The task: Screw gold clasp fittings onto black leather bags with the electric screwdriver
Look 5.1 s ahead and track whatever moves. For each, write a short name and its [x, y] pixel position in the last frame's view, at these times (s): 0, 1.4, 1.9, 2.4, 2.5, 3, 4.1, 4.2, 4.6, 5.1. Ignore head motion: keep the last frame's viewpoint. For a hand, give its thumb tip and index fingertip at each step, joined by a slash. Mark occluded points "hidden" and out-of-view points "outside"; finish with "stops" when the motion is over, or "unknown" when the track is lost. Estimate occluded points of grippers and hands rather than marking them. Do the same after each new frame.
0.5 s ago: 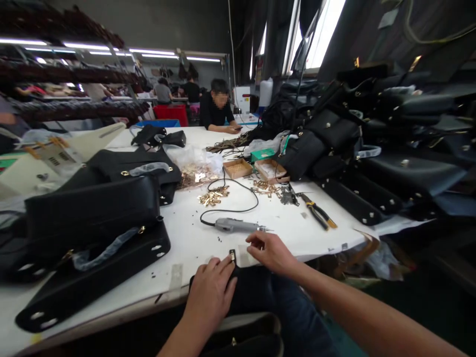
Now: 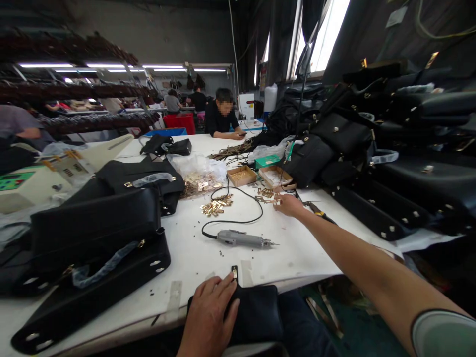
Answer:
black leather bag: [245, 319] [213, 326] [223, 324] [246, 332] outside outside [233, 336] [233, 334] [234, 329] [234, 327]
gold clasp fitting: [235, 274] [237, 284] [236, 285] [236, 287] [232, 282] [234, 276] stops
left hand: [231, 299]/[239, 282] [247, 318]/[239, 298] [244, 318]/[238, 302] [243, 317]/[237, 300] [241, 313]/[238, 296] [238, 304]/[240, 287] [237, 300]/[239, 283] [238, 300]/[239, 283] [237, 299]/[239, 282] [238, 299]/[240, 277]

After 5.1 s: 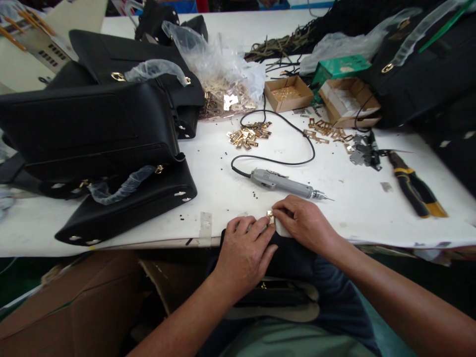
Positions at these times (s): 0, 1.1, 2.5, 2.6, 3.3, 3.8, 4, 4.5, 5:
grey electric screwdriver: [283, 183] [283, 183] [423, 125] [435, 127] [394, 133] [407, 130] [376, 141] [350, 152] [305, 178]
black leather bag: [271, 272] [270, 275] [277, 279] [278, 278] [281, 275] [280, 278] [278, 287] [274, 291] [271, 298]
right hand: [276, 211]/[272, 213] [276, 212]/[274, 215] [441, 117]/[408, 130] [431, 117]/[411, 132] [384, 125]/[374, 141] [396, 118]/[385, 133] [365, 132]/[357, 143] [339, 145]/[334, 157] [288, 177]/[290, 186]

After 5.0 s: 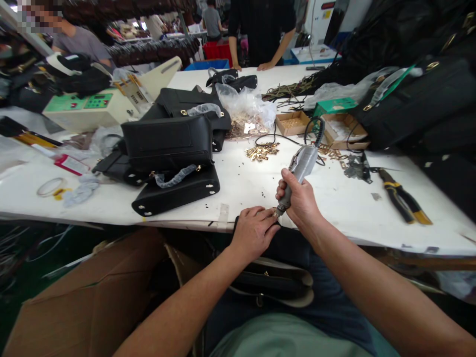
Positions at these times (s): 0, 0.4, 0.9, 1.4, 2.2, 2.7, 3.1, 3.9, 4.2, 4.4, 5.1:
grey electric screwdriver: [297, 176] [298, 175] [299, 176] [299, 177] [300, 181] hidden hidden [292, 168] [289, 170] [284, 175] [289, 167]
black leather bag: [271, 268] [272, 268] [272, 269] [272, 268] [273, 269] [274, 237] [260, 236] [269, 265] [270, 264] [270, 263] [269, 267]
left hand: [278, 228]/[280, 219] [276, 226]/[280, 219] [281, 229]/[280, 220] [279, 226]/[280, 220] [280, 229]/[280, 219] [280, 240]/[278, 223] [278, 239]/[277, 224] [280, 229]/[280, 217] [280, 229]/[279, 217] [280, 229]/[279, 217] [275, 225]/[280, 217]

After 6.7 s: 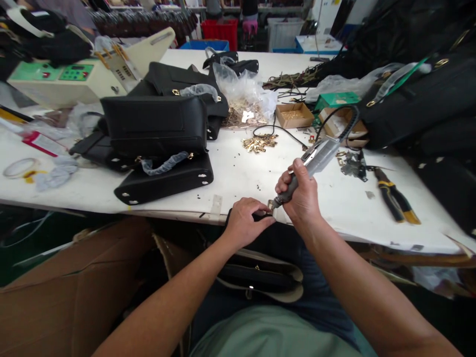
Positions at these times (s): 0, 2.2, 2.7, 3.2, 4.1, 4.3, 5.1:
grey electric screwdriver: [306, 171] hidden hidden hidden [297, 170] [297, 170] [273, 177]

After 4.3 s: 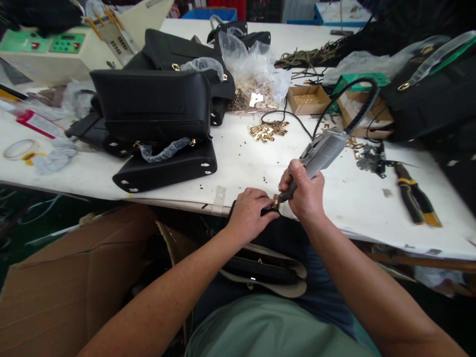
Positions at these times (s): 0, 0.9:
grey electric screwdriver: [312, 164] [285, 171]
right hand: [290, 161]/[289, 179] [259, 185]/[268, 190]

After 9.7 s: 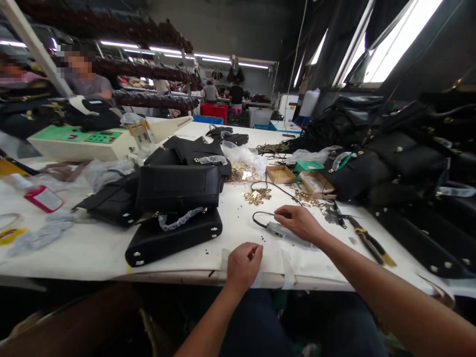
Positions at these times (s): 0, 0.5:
right hand: [276, 216]/[274, 216] [261, 202]/[259, 202]

